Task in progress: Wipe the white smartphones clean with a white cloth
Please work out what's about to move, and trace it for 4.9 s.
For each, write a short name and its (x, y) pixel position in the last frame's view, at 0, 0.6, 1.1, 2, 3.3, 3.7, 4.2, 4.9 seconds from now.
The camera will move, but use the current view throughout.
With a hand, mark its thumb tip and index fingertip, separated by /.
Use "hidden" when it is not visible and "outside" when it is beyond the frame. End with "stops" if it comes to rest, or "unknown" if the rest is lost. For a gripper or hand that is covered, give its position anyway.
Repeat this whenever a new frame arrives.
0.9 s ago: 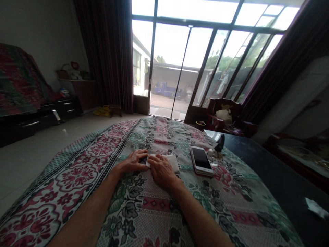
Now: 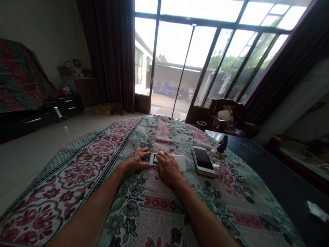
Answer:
white cloth: (177, 163) (184, 163) (170, 158) (166, 161) (171, 159) (168, 161) (168, 160) (176, 162)
right hand: (158, 161)/(154, 157) (169, 159)/(163, 156) (171, 160)/(168, 159) (158, 164)/(152, 161) (171, 162)/(165, 160) (159, 164)/(155, 162) (159, 162)/(155, 163) (167, 161)/(161, 157)

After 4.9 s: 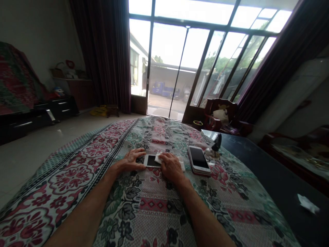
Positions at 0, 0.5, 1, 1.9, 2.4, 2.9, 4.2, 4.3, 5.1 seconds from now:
white cloth: (172, 162) (167, 160) (166, 161) (177, 167) (173, 164) (177, 167) (175, 162) (173, 158) (178, 170)
left hand: (144, 168)/(146, 155) (144, 167)/(146, 155) (144, 167)/(146, 155) (147, 158)/(148, 155) (151, 176)/(150, 154) (151, 178)/(153, 155) (151, 175)/(152, 156) stops
right hand: (163, 162)/(157, 158) (152, 164)/(147, 160) (152, 167)/(146, 163) (165, 165)/(162, 163) (162, 163)/(158, 159) (158, 167)/(154, 166) (157, 159)/(154, 160) (157, 154)/(154, 156) (160, 169)/(155, 169)

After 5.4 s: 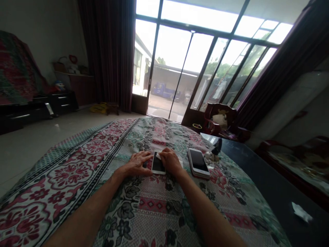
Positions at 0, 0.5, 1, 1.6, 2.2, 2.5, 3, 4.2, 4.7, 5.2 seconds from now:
white cloth: (176, 163) (174, 161) (177, 171) (170, 156) (179, 173) (174, 163) (173, 161) (173, 174) (184, 172) (181, 170)
left hand: (151, 174)/(153, 157) (152, 174)/(152, 156) (151, 174)/(153, 157) (151, 174)/(154, 157) (151, 174)/(154, 157) (151, 173)/(153, 157) (151, 171)/(151, 156) (156, 152)/(161, 153) (150, 163)/(151, 148) (147, 169)/(152, 153)
right hand: (160, 155)/(157, 157) (157, 155)/(154, 158) (158, 170)/(154, 171) (160, 151)/(156, 153) (162, 172)/(157, 172) (160, 156)/(157, 159) (157, 156)/(154, 158) (153, 173)/(154, 169) (164, 173)/(161, 168) (162, 167)/(157, 165)

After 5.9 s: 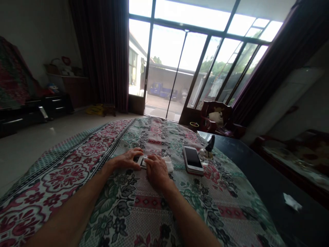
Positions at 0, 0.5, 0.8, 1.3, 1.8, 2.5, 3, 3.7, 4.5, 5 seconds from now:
white cloth: (165, 164) (181, 174) (168, 168) (172, 166) (171, 170) (179, 167) (176, 167) (175, 167) (171, 168) (171, 167)
left hand: (139, 169)/(144, 157) (140, 169)/(144, 157) (140, 169)/(144, 157) (139, 169)/(144, 158) (140, 171)/(144, 158) (140, 171)/(143, 157) (141, 170)/(143, 158) (140, 170)/(141, 157) (140, 169)/(137, 158) (141, 170)/(137, 159)
right hand: (147, 163)/(143, 162) (163, 167)/(158, 165) (149, 164)/(145, 164) (155, 161)/(151, 159) (152, 168)/(148, 165) (167, 157)/(163, 154) (160, 158)/(157, 158) (160, 166)/(156, 164) (155, 167)/(151, 163) (155, 167)/(150, 160)

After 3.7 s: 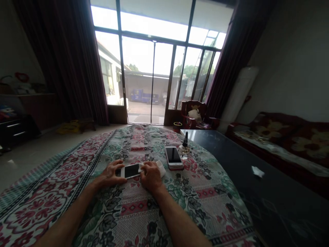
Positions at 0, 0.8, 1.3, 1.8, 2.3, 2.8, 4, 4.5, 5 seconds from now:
white smartphone: (132, 171) (129, 168) (129, 167) (129, 166) (129, 167) (129, 165) (127, 168) (127, 168) (123, 164)
white cloth: (158, 168) (154, 170) (155, 169) (145, 171) (152, 167) (147, 169) (149, 162) (145, 162) (126, 177)
left hand: (125, 179)/(125, 167) (125, 179)/(121, 169) (126, 179)/(121, 170) (123, 179)/(121, 169) (123, 179)/(121, 170) (123, 178)/(121, 169) (123, 179)/(121, 170) (126, 178)/(121, 169) (120, 173)/(115, 168)
right hand: (144, 171)/(140, 169) (139, 172)/(134, 170) (139, 172)/(134, 167) (128, 177)/(123, 176) (137, 169)/(132, 167) (130, 173)/(125, 174) (133, 165)/(130, 164) (129, 167)/(125, 167) (132, 173)/(125, 176)

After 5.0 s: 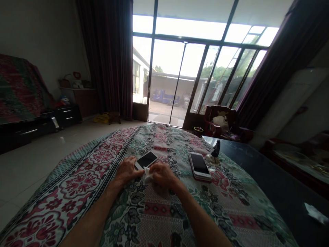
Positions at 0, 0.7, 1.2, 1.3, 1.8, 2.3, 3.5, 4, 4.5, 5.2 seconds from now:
white smartphone: (147, 161) (143, 157) (147, 157) (147, 157) (150, 156) (179, 148) (200, 162) stops
white cloth: (149, 175) (151, 185) (151, 185) (151, 185) (151, 185) (151, 185) (151, 185) (151, 185) (153, 183) (158, 167)
left hand: (143, 169)/(139, 163) (141, 164)/(136, 158) (142, 158)/(143, 162) (141, 158)/(143, 161) (143, 160)/(144, 158) (172, 153)/(173, 150) (197, 169)/(198, 167) (190, 164)/(192, 164) (148, 172)/(148, 173) (152, 163)/(152, 164)
right hand: (156, 173)/(149, 173) (148, 168)/(150, 166) (148, 168)/(147, 162) (148, 168)/(147, 162) (150, 168)/(148, 160) (183, 160)/(181, 153) (209, 172)/(206, 164) (208, 172)/(206, 163) (167, 175)/(167, 177) (173, 162)/(170, 163)

